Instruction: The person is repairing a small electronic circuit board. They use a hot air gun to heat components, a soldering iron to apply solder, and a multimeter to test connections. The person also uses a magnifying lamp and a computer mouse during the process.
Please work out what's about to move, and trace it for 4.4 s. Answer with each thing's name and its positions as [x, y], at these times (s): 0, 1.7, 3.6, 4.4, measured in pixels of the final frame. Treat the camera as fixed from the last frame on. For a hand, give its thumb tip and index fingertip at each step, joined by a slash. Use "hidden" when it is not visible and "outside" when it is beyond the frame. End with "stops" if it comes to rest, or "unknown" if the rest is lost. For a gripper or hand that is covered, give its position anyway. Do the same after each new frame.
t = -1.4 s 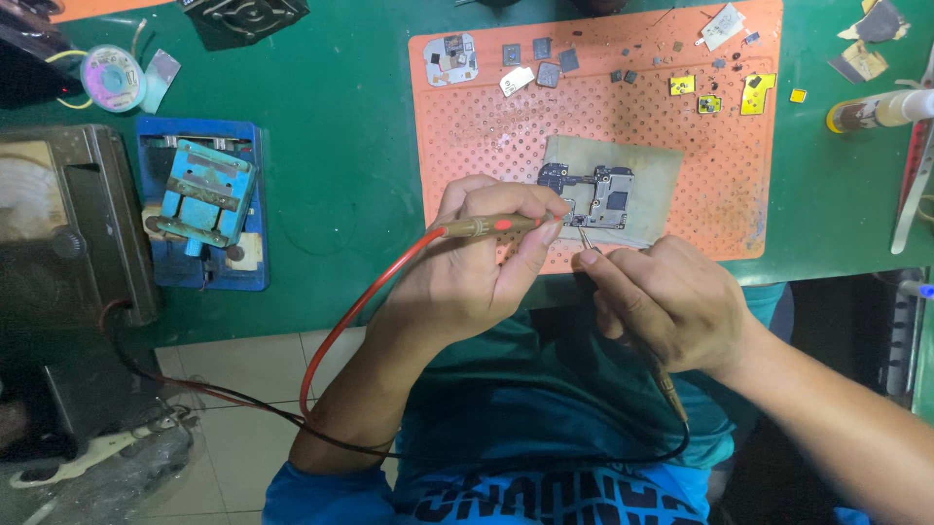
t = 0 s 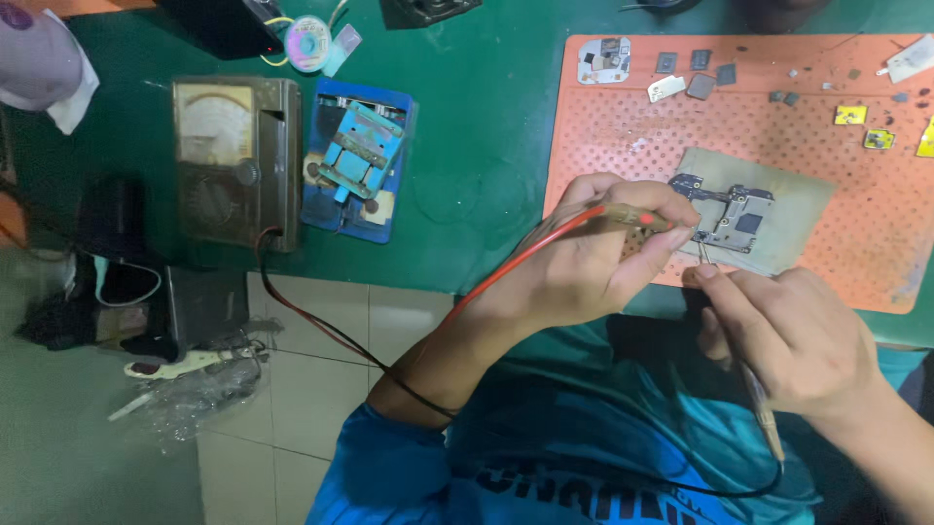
black multimeter probe: [743, 365] [413, 343] hidden hidden
left hand: [674, 239]/[684, 215] [380, 367]/[386, 352] [503, 406]/[529, 389] [749, 175]/[774, 177]
right hand: [712, 315]/[709, 272] outside outside outside

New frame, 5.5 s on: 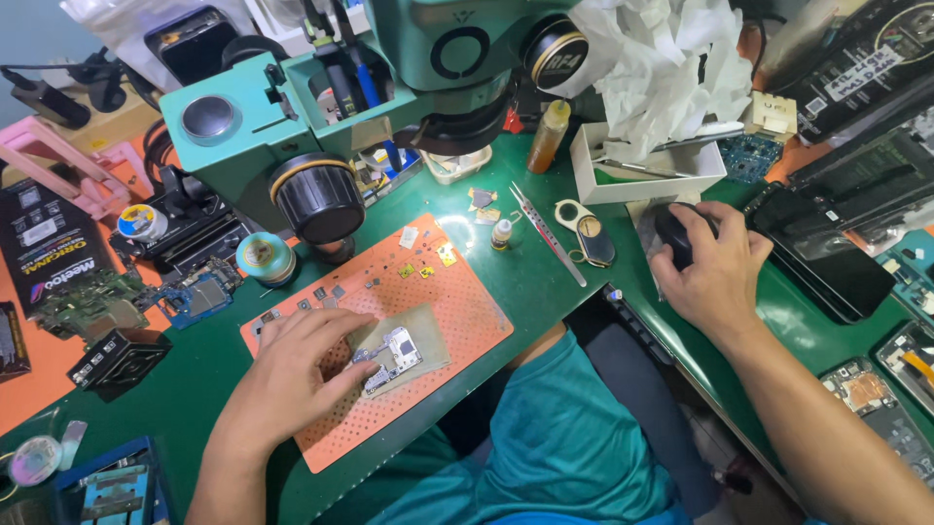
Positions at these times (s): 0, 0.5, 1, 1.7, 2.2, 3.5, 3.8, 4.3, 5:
left hand: [374, 367]/[371, 329] [381, 375]/[381, 334] [388, 384]/[388, 336] stops

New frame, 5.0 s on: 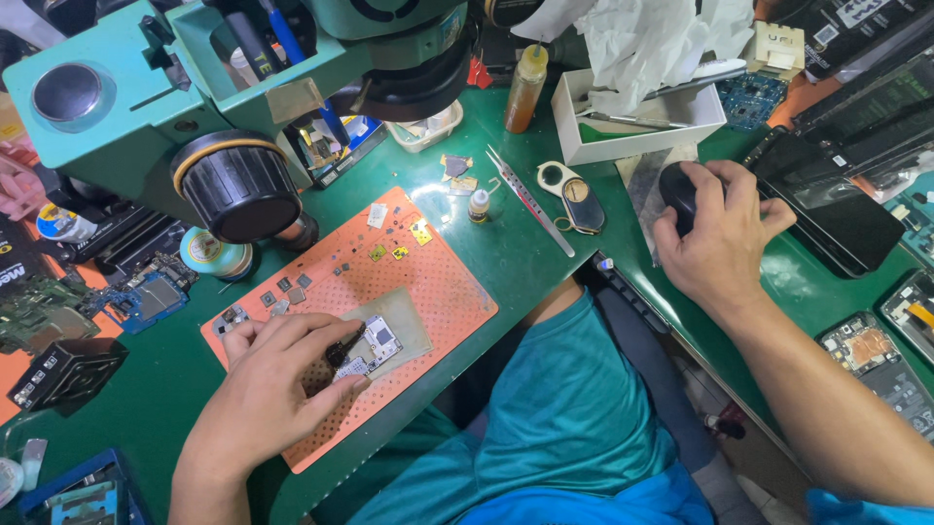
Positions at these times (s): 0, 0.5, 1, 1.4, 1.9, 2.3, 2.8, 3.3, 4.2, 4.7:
metal craft knife: [630, 121] [630, 121] [630, 121] [646, 103] [669, 77] [690, 53] [505, 216] [501, 182] [555, 277] [559, 288]
gray abrasive scrap with tape edges: [455, 166] [455, 166] [455, 166] [455, 166] [455, 166] [455, 166] [476, 208] [501, 261] [515, 269] [511, 267]
small white-capped glue bottle: [479, 204] [479, 204] [479, 204] [479, 204] [479, 204] [479, 204] [484, 206] [488, 170] stops
left hand: [360, 382]/[360, 333] [355, 374]/[357, 324] [348, 376]/[347, 324] [349, 368]/[351, 324] [358, 375]/[357, 327] [407, 277]/[405, 263] [449, 177]/[440, 171] [484, 272]/[484, 265] [511, 302]/[512, 274] [534, 312]/[510, 272]
right hand: [673, 211]/[687, 166] [659, 215]/[674, 179] [536, 206]/[564, 221] [612, 123]/[651, 128] [630, 116]/[673, 113] [695, 63]/[707, 53] [484, 233]/[473, 187] [484, 190]/[490, 161] [558, 288]/[537, 267] [560, 306]/[528, 272]

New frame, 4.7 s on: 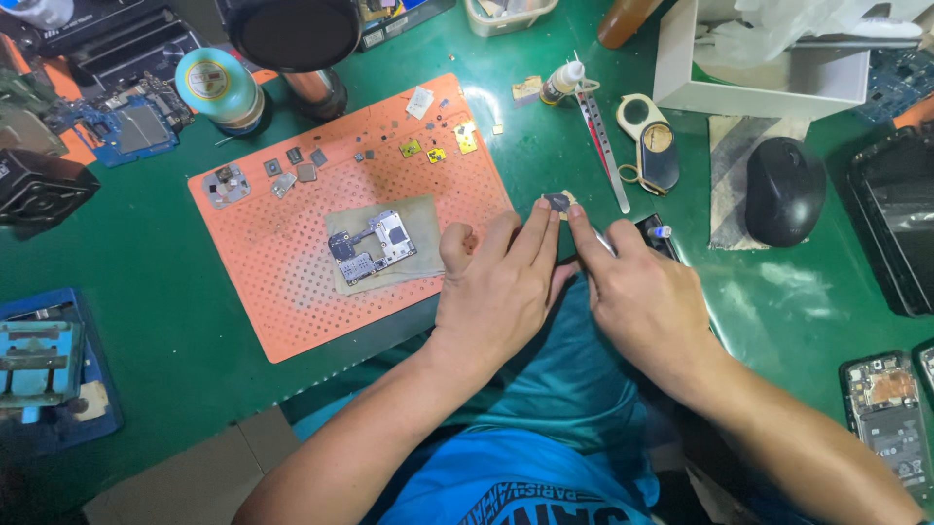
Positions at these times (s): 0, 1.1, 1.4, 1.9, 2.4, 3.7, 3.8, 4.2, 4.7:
metal craft knife: [603, 242] [576, 219] hidden hidden hidden [578, 237] [575, 234] [584, 240] [592, 240]
gray abrasive scrap with tape edges: [559, 203] [556, 202] [562, 206] [557, 201] [554, 204] [555, 201] [556, 200] [562, 201] [553, 160]
left hand: [571, 262]/[556, 209] [556, 286]/[548, 213] [551, 290]/[549, 216] [538, 266]/[547, 209] [537, 267]/[541, 210] [541, 269]/[547, 210] [540, 268]/[550, 210] [541, 272]/[546, 211] [538, 234]/[532, 175]
right hand: [597, 262]/[571, 214] [600, 240]/[585, 199] [590, 262]/[567, 214] [583, 260]/[565, 206] [587, 266]/[569, 214] [583, 255]/[566, 207] [582, 245]/[564, 204] [590, 260]/[568, 206] [604, 233]/[592, 212]

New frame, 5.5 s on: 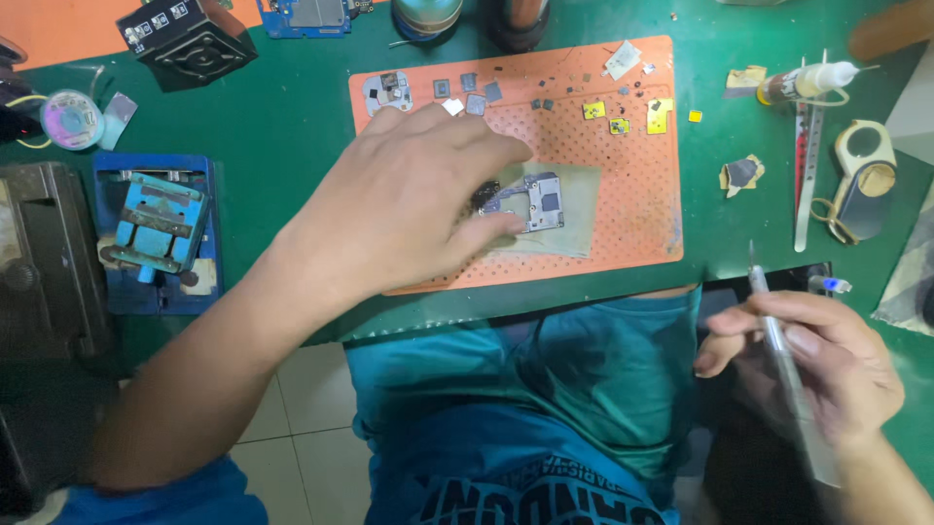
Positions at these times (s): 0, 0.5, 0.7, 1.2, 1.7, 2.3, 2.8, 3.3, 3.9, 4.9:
metal craft knife: [788, 372] [662, 303] [640, 289] [613, 284] [576, 287] [575, 281] [580, 276] [569, 281] [567, 281] [595, 288]
left hand: [517, 231]/[521, 160] [500, 228]/[537, 168] [505, 224]/[517, 162] [493, 215]/[501, 161] [487, 216]/[506, 166] [509, 232]/[506, 157] [510, 231]/[504, 162] [506, 229]/[502, 166] [504, 227]/[504, 166] [504, 241]/[495, 185]
right hand: [797, 348]/[763, 299] [620, 286]/[610, 258] [612, 276]/[598, 236] [581, 259]/[574, 228] [545, 252]/[541, 228] [542, 250]/[540, 226] [542, 241]/[537, 215] [537, 244]/[532, 223] [532, 244]/[531, 220] [563, 252]/[557, 224]

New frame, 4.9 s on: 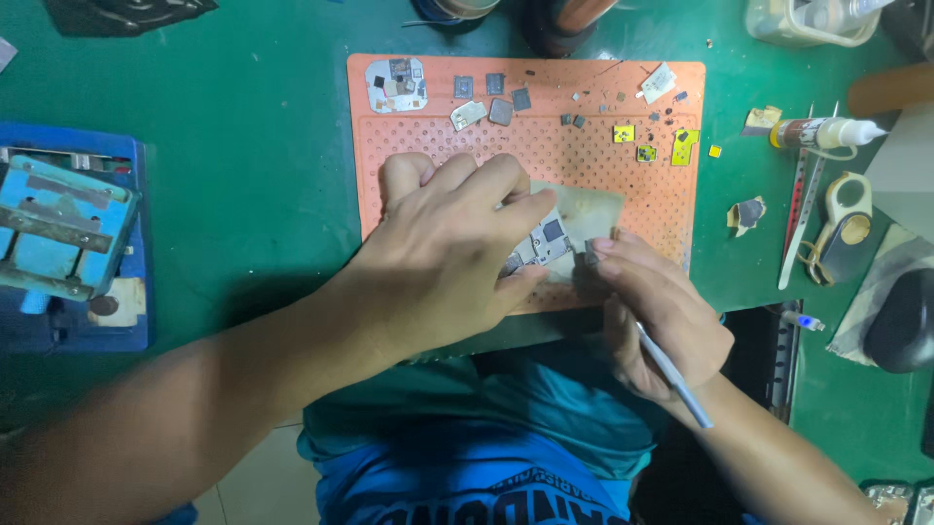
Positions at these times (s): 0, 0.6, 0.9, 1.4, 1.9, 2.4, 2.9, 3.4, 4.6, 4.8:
small phone circuit board: [537, 245] [538, 262] [545, 271] [547, 269] [554, 267] [555, 266] [555, 265] [554, 266] [532, 229] [536, 226]
metal craft knife: [655, 350] [645, 337] [636, 331] [633, 330] [633, 326] [630, 326] [634, 330] [635, 325] [640, 324] [642, 331]
left hand: [536, 280]/[538, 219] [521, 329]/[517, 248] [537, 333]/[520, 240] [525, 304]/[526, 237] [549, 329]/[522, 244] [548, 327]/[522, 246] [547, 315]/[521, 246] [547, 308]/[520, 247] [498, 289]/[522, 259] [484, 264]/[517, 254]
right hand: [620, 306]/[607, 270] [604, 288]/[592, 258] [596, 293]/[587, 256] [591, 288]/[584, 255] [597, 295]/[584, 255] [591, 298]/[580, 255] [590, 294]/[578, 256] [598, 294]/[579, 256] [599, 292]/[588, 253] [599, 298]/[588, 262]

